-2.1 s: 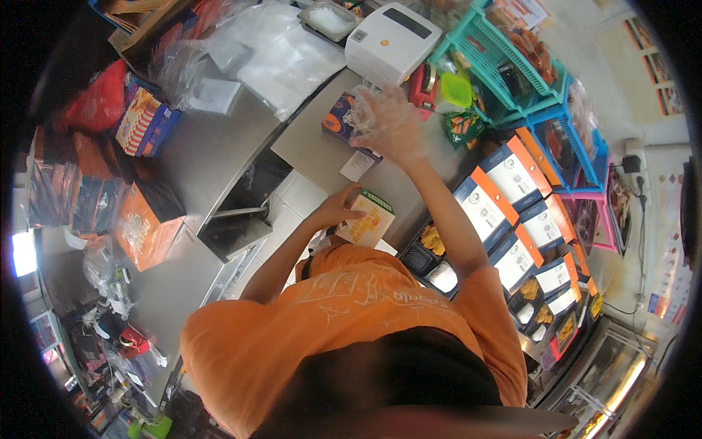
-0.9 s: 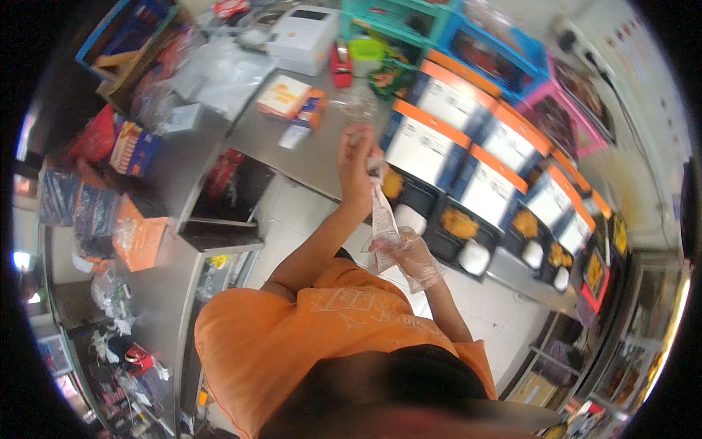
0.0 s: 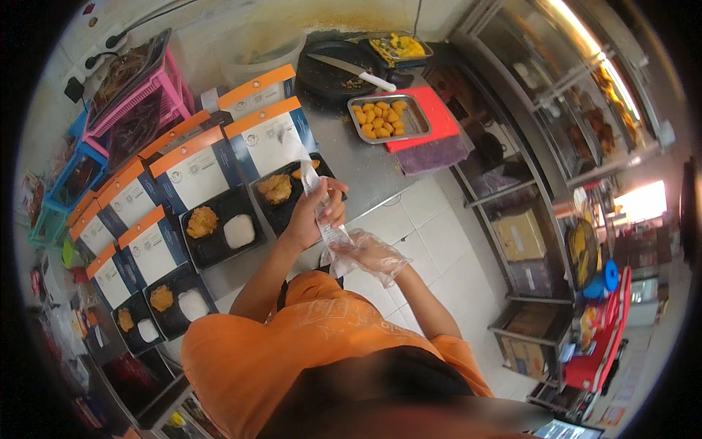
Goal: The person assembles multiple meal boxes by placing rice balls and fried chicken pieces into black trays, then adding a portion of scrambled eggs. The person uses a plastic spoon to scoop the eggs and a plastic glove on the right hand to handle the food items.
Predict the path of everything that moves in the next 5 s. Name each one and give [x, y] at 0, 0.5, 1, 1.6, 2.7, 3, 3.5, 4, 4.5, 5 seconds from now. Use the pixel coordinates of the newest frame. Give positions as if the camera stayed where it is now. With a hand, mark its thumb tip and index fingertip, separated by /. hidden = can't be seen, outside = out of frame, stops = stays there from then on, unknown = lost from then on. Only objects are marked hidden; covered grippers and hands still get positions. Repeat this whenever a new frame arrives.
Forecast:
long paper receipt: [327, 217] [250, 230] [275, 318] [220, 269] [213, 268] [246, 149] [293, 158] [318, 199] [305, 196] [234, 186]
meal box with orange-edged lid: [283, 170] [283, 170] [283, 170] [283, 170] [283, 170] [286, 166] [288, 177] [295, 184] [282, 167] [282, 167]
pair of nuggets: hidden hidden [399, 114] [278, 168] [236, 208] stops
pair of nuggets: hidden hidden hidden hidden hidden [400, 125] [360, 103] [280, 125] hidden hidden
left hand: [315, 180]/[339, 182] [191, 241]/[197, 225] [248, 349]/[241, 335] [176, 287]/[178, 272] [178, 260]/[179, 255] [257, 152]/[245, 146] [285, 149]/[286, 133] [303, 178]/[300, 160] [294, 173]/[293, 153] [232, 185]/[223, 163]
right hand: [335, 246]/[335, 255] [390, 127]/[382, 117] [397, 121]/[392, 111] [281, 176]/[273, 174] [402, 135]/[391, 123] [402, 130]/[395, 118] [365, 95]/[355, 96] [299, 126]/[288, 119] [382, 135]/[380, 123] [389, 132]/[388, 125]

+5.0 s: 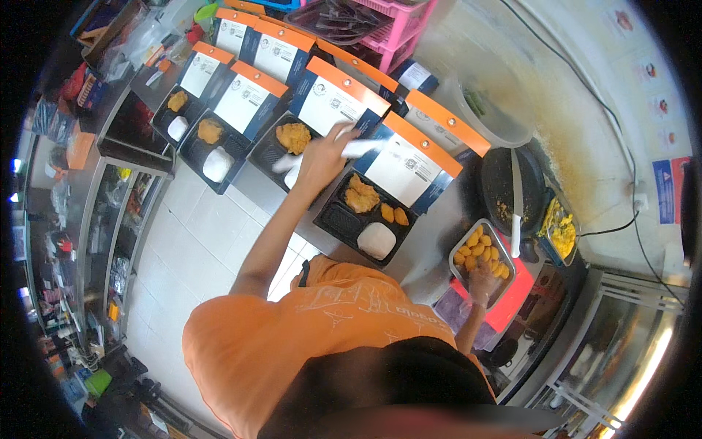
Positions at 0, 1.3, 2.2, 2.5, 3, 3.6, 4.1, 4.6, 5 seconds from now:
long paper receipt: [346, 150] [315, 173] [335, 149] [309, 161] [175, 155] [203, 167] [207, 165] [190, 163] [180, 162]
meal box with orange-edged lid: [313, 126] [295, 151] [305, 138] [314, 135] stops
pair of nuggets: [480, 269] [359, 109] [359, 109] hidden hidden hidden hidden hidden hidden
pair of nuggets: hidden hidden hidden [476, 257] [375, 200] [237, 131] [235, 145] stops
left hand: [342, 152]/[357, 132] [300, 169]/[308, 153] [319, 149]/[339, 123] [301, 164]/[306, 148] [189, 174]/[188, 167] [215, 178]/[207, 179] [223, 178]/[217, 177] [211, 183]/[211, 182] [212, 168]/[206, 158]
right hand: [472, 268]/[480, 262] [368, 144]/[366, 129] [461, 257]/[468, 243] [463, 260]/[469, 247] [488, 249]/[493, 239] [237, 141]/[240, 126] [245, 145]/[238, 137] [268, 184]/[259, 176] [466, 261]/[469, 252]

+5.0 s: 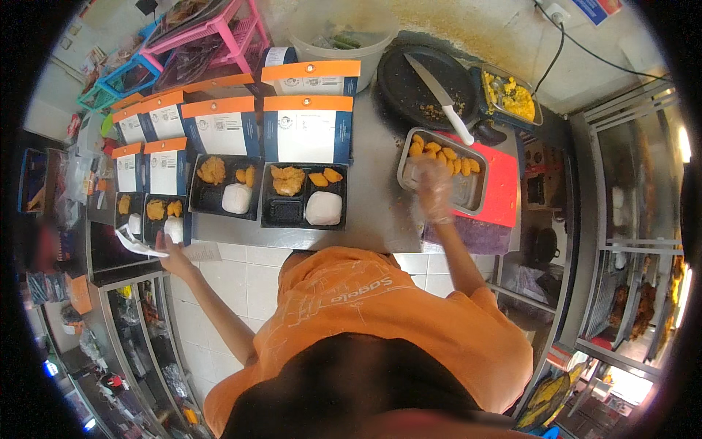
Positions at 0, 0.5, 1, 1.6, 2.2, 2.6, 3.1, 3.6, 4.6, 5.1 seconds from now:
long paper receipt: [143, 247] [144, 253] [181, 144] [157, 196] [154, 191] [163, 152] [181, 110] [167, 144] [199, 131] [180, 169]
meal box with orange-edged lid: [225, 157] [225, 157] [225, 157] [225, 157] [225, 157] [225, 157] [225, 157] [225, 157] [228, 162] [222, 172]
meal box with orange-edged lid: [166, 195] [166, 195] [164, 194] [155, 214] [169, 209] [166, 198] stops
meal box with orange-edged lid: [167, 122] [167, 122] [167, 122] [167, 122] [167, 122] [167, 122] [171, 130] [161, 142] [167, 126] [167, 126]
pair of nuggets: hidden [454, 167] [484, 154] [179, 146] [179, 152] hidden hidden hidden hidden hidden
pair of nuggets: hidden hidden hidden hidden hidden [464, 173] [483, 175] [182, 96] hidden hidden
left hand: [167, 236]/[160, 232] [170, 248]/[167, 243] [179, 163]/[174, 147] [153, 195]/[150, 188] [148, 197]/[146, 182] [156, 164]/[156, 147] [175, 121]/[175, 99] [162, 150]/[162, 127] [195, 136]/[200, 111] [188, 160]/[188, 150]
right hand: [418, 177]/[415, 167] [461, 165]/[464, 162] [494, 150]/[484, 136] [178, 153]/[179, 142] [346, 107]/[351, 99] [448, 180]/[461, 164] [489, 165]/[486, 158] [179, 107]/[181, 96] [333, 109]/[344, 105] [486, 197]/[491, 194]

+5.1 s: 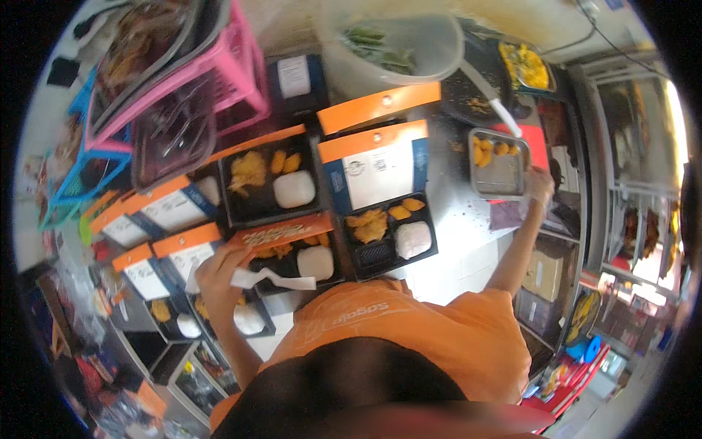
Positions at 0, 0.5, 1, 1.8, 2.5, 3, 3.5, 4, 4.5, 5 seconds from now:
long paper receipt: [250, 278] [241, 292] [185, 362] [196, 333] [177, 336] [140, 246] [151, 302] [159, 310] [133, 283] [131, 279]
meal box with orange-edged lid: [287, 244] [281, 234] [282, 228] stops
meal box with orange-edged lid: [157, 299] [157, 299] [157, 299] [157, 299] [157, 299] [151, 307] [155, 328] [156, 324] [160, 313] [160, 313]
pair of nuggets: hidden [491, 152] [469, 102] [179, 313] stops
pair of nuggets: hidden hidden hidden hidden hidden [538, 155] [143, 245] [139, 272] hidden hidden
left hand: [251, 260]/[247, 250] [236, 266]/[232, 257] [188, 345]/[186, 345] [206, 324]/[203, 323] [199, 322]/[192, 325] [147, 264]/[132, 249] [152, 310]/[142, 305] [159, 317]/[150, 311] [139, 294]/[124, 291] [145, 303]/[129, 296]
right hand: [526, 172]/[528, 167] [488, 153]/[490, 151] [474, 113]/[457, 78] [195, 296]/[187, 297] [502, 139]/[507, 137] [556, 154]/[547, 141] [151, 238]/[142, 224] [152, 253]/[140, 256] [489, 144]/[491, 136] [489, 151]/[488, 143]

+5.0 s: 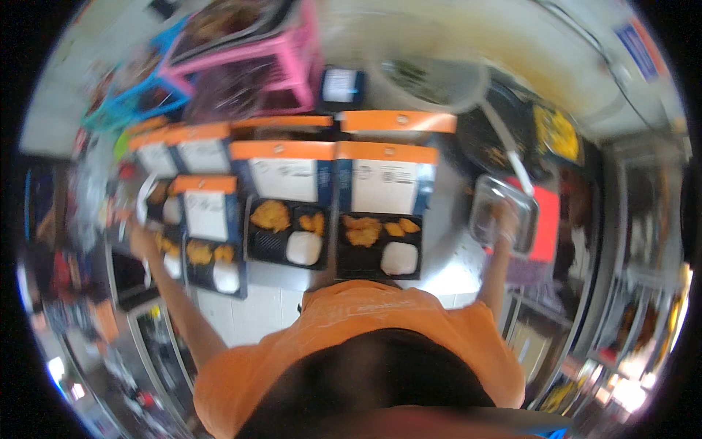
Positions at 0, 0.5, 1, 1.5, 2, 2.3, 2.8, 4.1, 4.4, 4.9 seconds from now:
long paper receipt: [143, 203] [159, 141] [151, 185] [152, 196] [147, 175] [136, 168] [110, 222] [156, 213] [163, 220] [181, 209]
spoon: hidden hidden hidden hidden hidden hidden [538, 123] [555, 139] [550, 139] [551, 132]
meal box with orange-edged lid: [160, 176] [158, 162] [148, 185] [154, 184] [152, 182] hidden hidden hidden hidden hidden
pair of nuggets: [500, 209] [539, 205] [157, 111] hidden hidden hidden hidden hidden hidden hidden
left hand: [144, 229]/[133, 216] [159, 159]/[154, 139] [145, 198]/[144, 184] [144, 214]/[145, 191] [146, 189]/[141, 181] [137, 190]/[127, 183] [133, 243]/[126, 233] [167, 231]/[158, 219] [176, 240]/[165, 232] [198, 228]/[186, 220]
right hand: [501, 204]/[501, 197] [553, 203]/[543, 175] [156, 127]/[160, 115] [162, 149]/[164, 145] [354, 144]/[343, 126] [532, 151]/[531, 150] [547, 129]/[547, 130] [555, 145]/[554, 147] [549, 144]/[548, 143] [552, 135]/[550, 133]

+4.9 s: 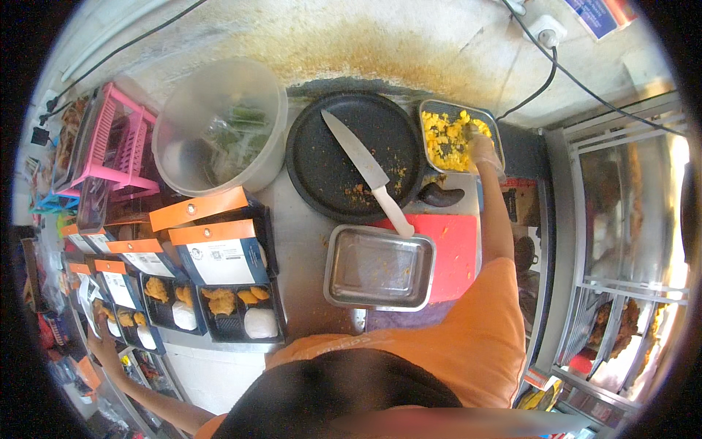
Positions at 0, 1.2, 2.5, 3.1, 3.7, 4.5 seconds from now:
long paper receipt: [88, 302] [100, 312] [209, 312] [209, 327] [202, 344] [202, 341]
spoon: [469, 132] [445, 151] [226, 320] [325, 228] [478, 156] [440, 134]
left hand: [100, 315]/[94, 307] [111, 329]/[106, 319] [229, 327]/[226, 325] [224, 327]/[218, 324] [216, 337]/[212, 338] [216, 335]/[212, 335]
right hand: [469, 136]/[469, 134] [436, 151]/[454, 155] [247, 325]/[223, 309] [334, 250]/[333, 225] [478, 163]/[480, 163] [435, 140]/[440, 135]

